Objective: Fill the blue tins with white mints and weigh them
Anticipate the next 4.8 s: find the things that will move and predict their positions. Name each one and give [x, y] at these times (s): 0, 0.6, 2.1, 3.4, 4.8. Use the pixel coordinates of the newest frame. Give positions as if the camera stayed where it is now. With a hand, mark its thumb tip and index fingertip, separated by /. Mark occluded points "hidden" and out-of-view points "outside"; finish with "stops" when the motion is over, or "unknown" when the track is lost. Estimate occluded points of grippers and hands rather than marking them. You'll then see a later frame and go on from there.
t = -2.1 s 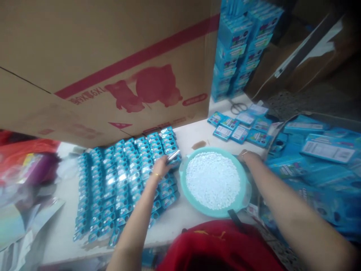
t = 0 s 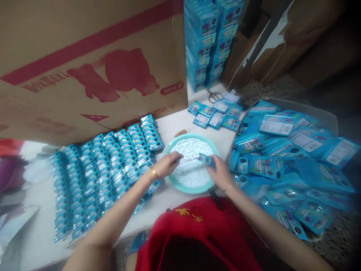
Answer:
metal scoop: [188, 160] [193, 158] [194, 162] [191, 161] [192, 169]
blue mint tin: [206, 160] [199, 161] [199, 161] [202, 155] [206, 154]
left hand: [179, 163]/[185, 159] [191, 165]/[192, 167] [186, 166]/[190, 164] [183, 169]/[187, 165] [186, 173]/[189, 168]
right hand: [207, 165]/[208, 158] [202, 167]/[200, 159] [205, 166]/[201, 158] [206, 160]/[205, 153] [206, 158]/[208, 152]

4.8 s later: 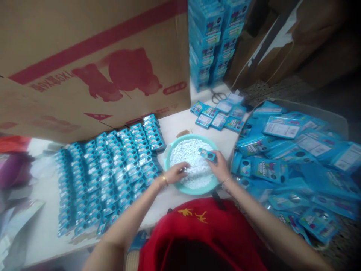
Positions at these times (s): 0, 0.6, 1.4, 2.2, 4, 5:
metal scoop: [193, 170] [195, 157] [198, 174] [196, 160] [169, 165] [163, 168]
blue mint tin: [208, 155] [203, 160] [210, 154] [197, 163] hidden hidden
blue mint tin: hidden hidden hidden hidden [210, 138] [334, 134]
left hand: [187, 174]/[190, 169] [186, 161]/[189, 160] [194, 178]/[195, 173] [191, 170]/[193, 158] [169, 172]/[166, 173] [166, 173]/[162, 177]
right hand: [207, 160]/[210, 154] [204, 163]/[203, 157] [210, 158]/[213, 152] [199, 166]/[199, 159] [211, 133]/[210, 135] outside/[351, 123]

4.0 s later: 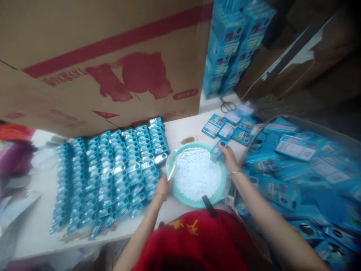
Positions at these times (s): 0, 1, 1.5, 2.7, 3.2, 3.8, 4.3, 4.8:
metal scoop: [171, 172] [165, 174] [246, 140] hidden [229, 111] [182, 166] [172, 186] [171, 177]
blue mint tin: [218, 150] outside hidden hidden hidden [235, 227] [217, 212] [216, 213]
left hand: [171, 179]/[168, 180] [167, 181]/[163, 184] [248, 148]/[242, 150] unknown
right hand: [219, 146]/[218, 146] outside unknown

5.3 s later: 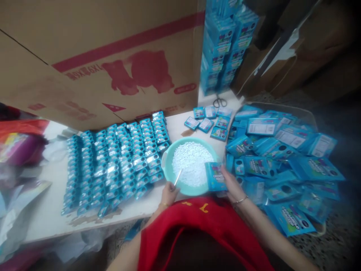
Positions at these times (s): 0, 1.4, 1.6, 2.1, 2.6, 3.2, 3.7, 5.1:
metal scoop: [178, 178] [187, 162] [191, 165] [184, 153] [187, 157] [192, 164] [184, 150] [191, 156]
blue mint tin: [216, 177] [200, 161] [199, 164] [201, 164] [208, 159] [199, 163] stops
left hand: [178, 189]/[173, 190] [177, 169]/[181, 163] [179, 168]/[185, 162] [175, 158]/[178, 156] [190, 173]/[193, 170] [181, 168]/[185, 165] [177, 155]/[180, 153] [180, 160]/[183, 158]
right hand: [220, 166]/[213, 168] [207, 168]/[204, 161] [205, 171]/[201, 163] [207, 171]/[205, 164] [208, 165]/[212, 160] [205, 170]/[201, 162] [207, 169]/[208, 162] [205, 168]/[204, 161]

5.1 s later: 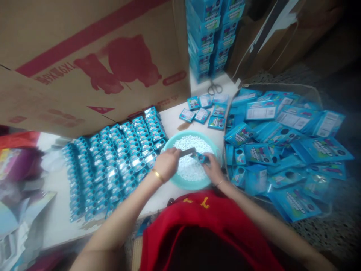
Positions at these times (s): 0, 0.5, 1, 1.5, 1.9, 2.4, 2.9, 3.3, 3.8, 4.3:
metal scoop: [188, 152] [188, 158] [187, 164] [194, 161] [189, 172] [149, 204] [139, 201] [126, 204] [184, 145] hidden
blue mint tin: [200, 157] [207, 151] [205, 152] [199, 161] [193, 174] [150, 212] [144, 197] hidden hidden hidden
blue mint tin: [202, 116] [202, 116] [202, 116] [202, 116] [202, 116] [202, 116] [202, 116] [199, 116] [199, 112] [208, 141]
left hand: [176, 158]/[179, 156] [189, 169]/[193, 165] [182, 170]/[184, 165] [185, 166]/[188, 166] [186, 188]/[182, 170] [147, 218]/[145, 212] [133, 213]/[134, 207] [131, 211]/[124, 206] [177, 153]/[180, 149] [189, 172]/[194, 168]
right hand: [203, 163]/[202, 155] [205, 158]/[210, 151] [205, 157]/[209, 152] [201, 166]/[199, 159] [192, 178]/[191, 169] [178, 199]/[176, 190] [183, 177]/[182, 172] [195, 119]/[201, 110] [194, 109]/[198, 107] [217, 129]/[198, 132]

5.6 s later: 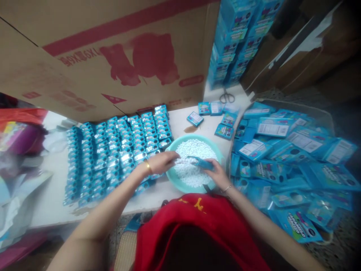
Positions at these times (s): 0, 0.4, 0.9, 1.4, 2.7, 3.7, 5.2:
metal scoop: [185, 160] [194, 162] [193, 155] [197, 167] hidden [190, 149] [193, 164]
blue mint tin: [203, 163] [201, 166] [211, 156] [213, 155] [210, 154] [202, 158] [199, 165]
left hand: [176, 164]/[181, 160] [185, 164]/[186, 168] [187, 161]/[190, 159] [188, 173]/[190, 169] [193, 175]/[198, 172] [181, 153]/[185, 152] [190, 171]/[190, 167]
right hand: [204, 169]/[205, 162] [203, 170]/[202, 163] [209, 164]/[214, 157] [212, 161]/[217, 156] [211, 160]/[214, 155] [208, 166]/[207, 158] [203, 171]/[202, 164]

